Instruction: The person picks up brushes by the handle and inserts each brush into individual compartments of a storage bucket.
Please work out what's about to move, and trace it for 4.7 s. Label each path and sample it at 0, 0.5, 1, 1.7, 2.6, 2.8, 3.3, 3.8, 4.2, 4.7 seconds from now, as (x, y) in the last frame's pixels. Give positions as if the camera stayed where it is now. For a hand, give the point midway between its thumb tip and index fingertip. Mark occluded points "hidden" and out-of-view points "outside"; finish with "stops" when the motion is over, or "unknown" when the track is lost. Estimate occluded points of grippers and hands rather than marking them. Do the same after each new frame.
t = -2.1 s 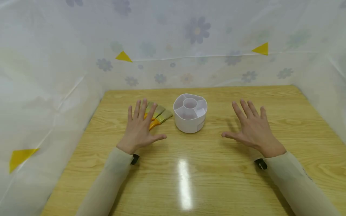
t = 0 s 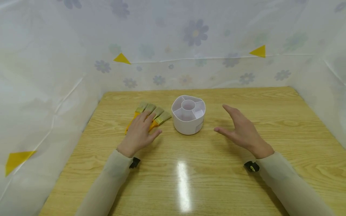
right hand: (221, 118) (218, 116) (214, 114) (205, 112) (201, 112) stops

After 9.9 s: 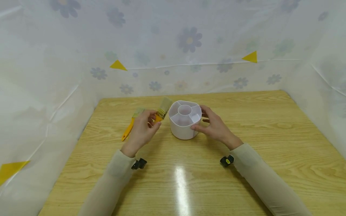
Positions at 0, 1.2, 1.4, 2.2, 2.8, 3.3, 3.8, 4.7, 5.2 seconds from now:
paintbrush with orange handle: (161, 114) (169, 115) (169, 114) (170, 111) (176, 105) (182, 100) (187, 96) (190, 97) (191, 101)
left hand: (161, 118) (169, 118) (169, 118) (170, 114) (176, 108) (181, 104) (187, 100) (190, 99) (191, 103)

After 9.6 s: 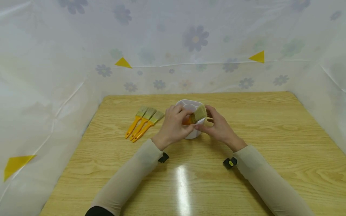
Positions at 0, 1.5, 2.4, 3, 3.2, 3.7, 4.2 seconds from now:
paintbrush with orange handle: (193, 118) (202, 113) stops
left hand: (196, 119) (185, 120) (170, 120) (165, 120) (164, 120) (160, 120) (157, 121)

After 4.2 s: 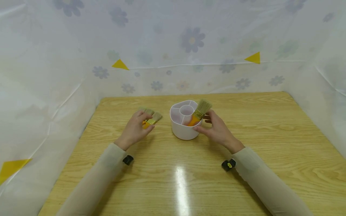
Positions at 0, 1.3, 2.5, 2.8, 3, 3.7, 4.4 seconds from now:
left hand: (155, 122) (151, 127) (151, 127) (151, 127) (151, 127) (151, 129) (151, 130)

